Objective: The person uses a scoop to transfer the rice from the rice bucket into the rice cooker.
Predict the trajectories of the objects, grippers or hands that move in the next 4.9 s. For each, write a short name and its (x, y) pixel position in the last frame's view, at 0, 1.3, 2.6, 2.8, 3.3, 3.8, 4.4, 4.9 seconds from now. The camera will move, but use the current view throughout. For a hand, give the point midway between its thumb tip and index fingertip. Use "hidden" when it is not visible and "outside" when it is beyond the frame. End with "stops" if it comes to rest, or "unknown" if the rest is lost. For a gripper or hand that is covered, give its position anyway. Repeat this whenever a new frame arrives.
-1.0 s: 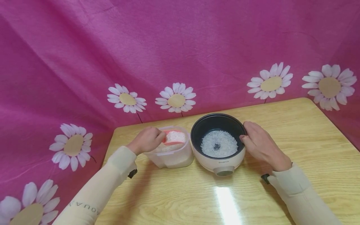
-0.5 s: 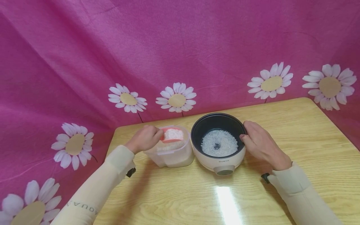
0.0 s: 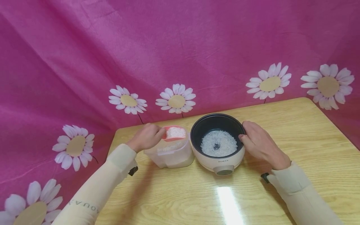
pink plastic rice scoop: (174, 133) (196, 131) (199, 130) (199, 129) (197, 124) (193, 122) (177, 124) (170, 133)
left hand: (166, 134) (187, 131) (188, 127) (188, 126) (187, 121) (183, 120) (167, 124) (162, 131)

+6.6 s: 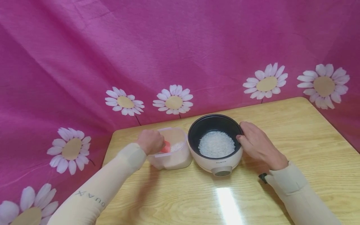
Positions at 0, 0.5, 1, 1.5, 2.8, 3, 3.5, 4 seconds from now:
pink plastic rice scoop: (165, 147) (163, 149) (165, 150) (168, 149) (176, 147) stops
left hand: (162, 143) (161, 145) (166, 148) (167, 148) (173, 147) stops

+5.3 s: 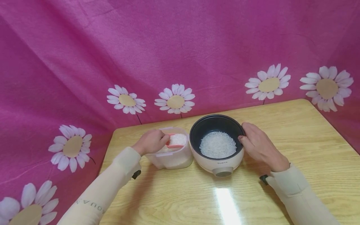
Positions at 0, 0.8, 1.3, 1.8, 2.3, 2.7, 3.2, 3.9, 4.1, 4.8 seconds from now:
pink plastic rice scoop: (176, 141) (173, 138) (171, 136) (169, 133) (177, 130) (183, 128) (187, 128) (187, 128) (188, 128) (190, 124)
left hand: (168, 140) (164, 138) (163, 137) (161, 134) (167, 131) (173, 129) (178, 128) (177, 127) (177, 126) (180, 121)

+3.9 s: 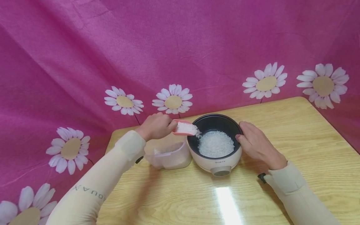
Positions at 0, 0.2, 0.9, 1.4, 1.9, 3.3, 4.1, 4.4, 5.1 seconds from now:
pink plastic rice scoop: (185, 128) (185, 128) (187, 124) (190, 119) (181, 119) (164, 137) (162, 146) stops
left hand: (174, 127) (174, 126) (178, 121) (179, 118) (171, 118) (157, 135) (158, 141) (159, 142) (162, 144)

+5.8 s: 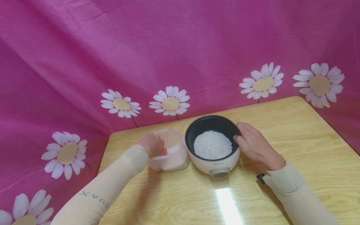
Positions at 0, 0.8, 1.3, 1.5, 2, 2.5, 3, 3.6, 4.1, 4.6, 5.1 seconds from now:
pink plastic rice scoop: (163, 151) (164, 151) (166, 151) (167, 151) (169, 150) (172, 149) (175, 149) (175, 147) (174, 145) (172, 143) (170, 140)
left hand: (160, 147) (163, 149) (164, 150) (165, 150) (166, 148) (169, 148) (171, 148) (171, 146) (169, 144) (165, 143) (161, 141)

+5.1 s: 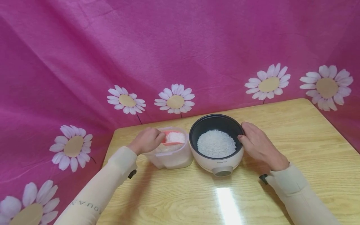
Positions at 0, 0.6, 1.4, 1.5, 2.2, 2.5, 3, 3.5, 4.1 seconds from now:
pink plastic rice scoop: (174, 137) (170, 136) (172, 132) (173, 131) (188, 128) (194, 128) (200, 128) (203, 128) (204, 129)
left hand: (166, 138) (164, 136) (162, 132) (162, 131) (179, 128) (185, 127) (190, 127) (192, 126) (194, 126)

